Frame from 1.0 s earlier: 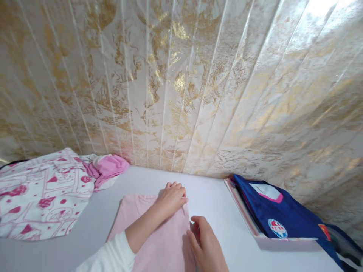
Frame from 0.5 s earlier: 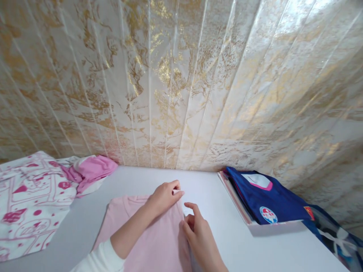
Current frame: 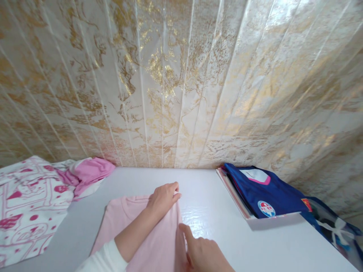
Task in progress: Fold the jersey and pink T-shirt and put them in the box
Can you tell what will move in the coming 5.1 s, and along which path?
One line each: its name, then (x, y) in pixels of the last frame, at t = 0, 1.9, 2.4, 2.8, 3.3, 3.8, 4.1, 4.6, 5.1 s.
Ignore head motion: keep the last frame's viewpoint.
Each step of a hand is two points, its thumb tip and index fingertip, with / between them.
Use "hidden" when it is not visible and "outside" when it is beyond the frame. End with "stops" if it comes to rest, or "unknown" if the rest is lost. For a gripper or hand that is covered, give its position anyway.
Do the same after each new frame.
folded light pink T-shirt: (143, 239) (150, 236) (151, 239) (153, 240) (154, 242) (157, 240) (154, 238) (159, 233) (159, 227)
right hand: (194, 262)/(181, 230) (122, 201)/(129, 205) (128, 191)/(134, 201) (128, 193)/(132, 202) (129, 195)/(129, 199) (128, 195)/(129, 197) (125, 194)/(129, 199) (129, 195)/(130, 198) (143, 202)/(132, 193)

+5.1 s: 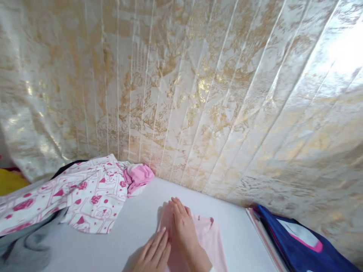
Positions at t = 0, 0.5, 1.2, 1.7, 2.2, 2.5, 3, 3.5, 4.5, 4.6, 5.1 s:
folded light pink T-shirt: (188, 249) (188, 249) (188, 249) (187, 251) (187, 251) (187, 253) (188, 260) (188, 263) (190, 270) stops
left hand: (159, 261)/(171, 239) (179, 241)/(181, 217) (170, 255)/(175, 226) (171, 259)/(173, 228) (172, 261)/(174, 229) (172, 268)/(172, 232) (177, 270)/(172, 230) outside/(168, 253) outside outside/(145, 258) outside/(176, 247)
right hand: (177, 217)/(169, 205) (186, 257)/(190, 233) (168, 208)/(169, 211) (169, 203)/(168, 207) (171, 201)/(168, 203) (168, 207)/(168, 210) (168, 206)/(168, 211) (172, 203)/(170, 202) outside/(164, 250) outside/(164, 253) outside/(173, 251)

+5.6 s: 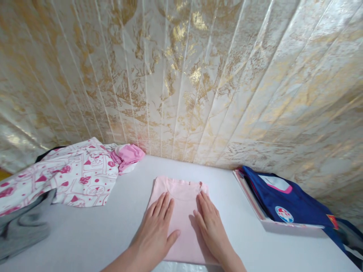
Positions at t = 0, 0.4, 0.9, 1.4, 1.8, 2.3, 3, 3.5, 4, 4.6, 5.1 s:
left hand: (177, 229)/(175, 202) (206, 247)/(212, 218) (212, 253)/(219, 229) (208, 253)/(217, 225) (204, 204)/(210, 193) (200, 192)/(207, 184) (170, 225)/(177, 203) (172, 226)/(182, 205) (203, 233)/(203, 210) (181, 222)/(188, 205) (146, 214)/(143, 219)
right hand: (197, 212)/(199, 196) (209, 186)/(208, 183) (206, 185)/(203, 181) (210, 187)/(207, 180) (204, 220)/(208, 199) (185, 228)/(195, 206) (185, 229)/(194, 205) (201, 191)/(196, 186) (198, 181)/(194, 182) (209, 190)/(208, 188) (212, 222)/(214, 229)

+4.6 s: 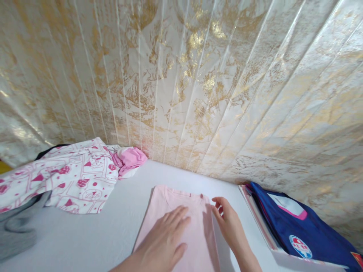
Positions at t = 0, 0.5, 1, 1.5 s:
folded light pink T-shirt: (179, 232) (178, 240) (179, 241) (179, 245)
left hand: (181, 242)/(189, 222) (143, 228)/(139, 235) (143, 230)/(140, 238) (152, 269)/outside
right hand: (214, 207)/(212, 203) (217, 247)/(218, 256) (213, 259)/(218, 270) outside

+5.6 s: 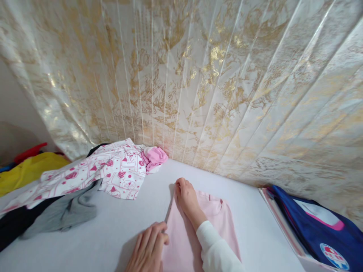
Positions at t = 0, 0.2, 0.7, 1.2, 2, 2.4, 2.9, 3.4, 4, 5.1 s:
folded light pink T-shirt: (200, 236) (200, 232) (199, 230) (198, 231) (196, 227) (198, 224) (198, 223) (199, 224) (199, 224) (203, 225)
left hand: (158, 252)/(170, 245) (179, 243)/(185, 221) (185, 244)/(186, 211) (185, 245)/(184, 211) (190, 220)/(185, 195) (189, 218)/(186, 194) (174, 191)/(184, 191) (174, 197)/(183, 197) (178, 195)/(182, 195) (177, 222)/(184, 210)
right hand: (180, 187)/(176, 187) (184, 185)/(179, 183) (177, 185)/(178, 189) (176, 186)/(179, 191) (200, 190)/(193, 191) (196, 189)/(194, 193) (199, 199)/(192, 202) (192, 199)/(188, 197) (192, 201)/(191, 202) (185, 190)/(176, 189)

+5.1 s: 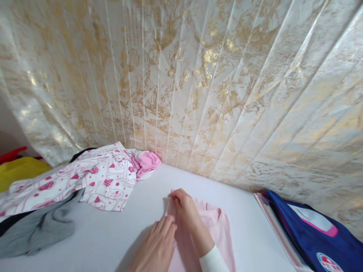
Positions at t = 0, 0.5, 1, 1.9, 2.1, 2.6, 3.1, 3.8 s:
folded light pink T-shirt: (195, 242) (186, 248) (186, 248) (186, 248) (186, 248) (190, 250) (198, 245) (194, 249)
left hand: (168, 235)/(176, 221) (172, 261)/(177, 230) (162, 259)/(170, 227) (175, 200)/(179, 205) (170, 200)/(179, 202) (215, 212)/(215, 212) (219, 211)/(216, 213) (217, 214)/(218, 216)
right hand: (178, 199)/(168, 198) (167, 213)/(165, 197) (193, 232)/(188, 211) (179, 250)/(179, 220) (180, 249)/(181, 221) outside/(223, 245) (221, 227)/(220, 210) outside/(221, 245)

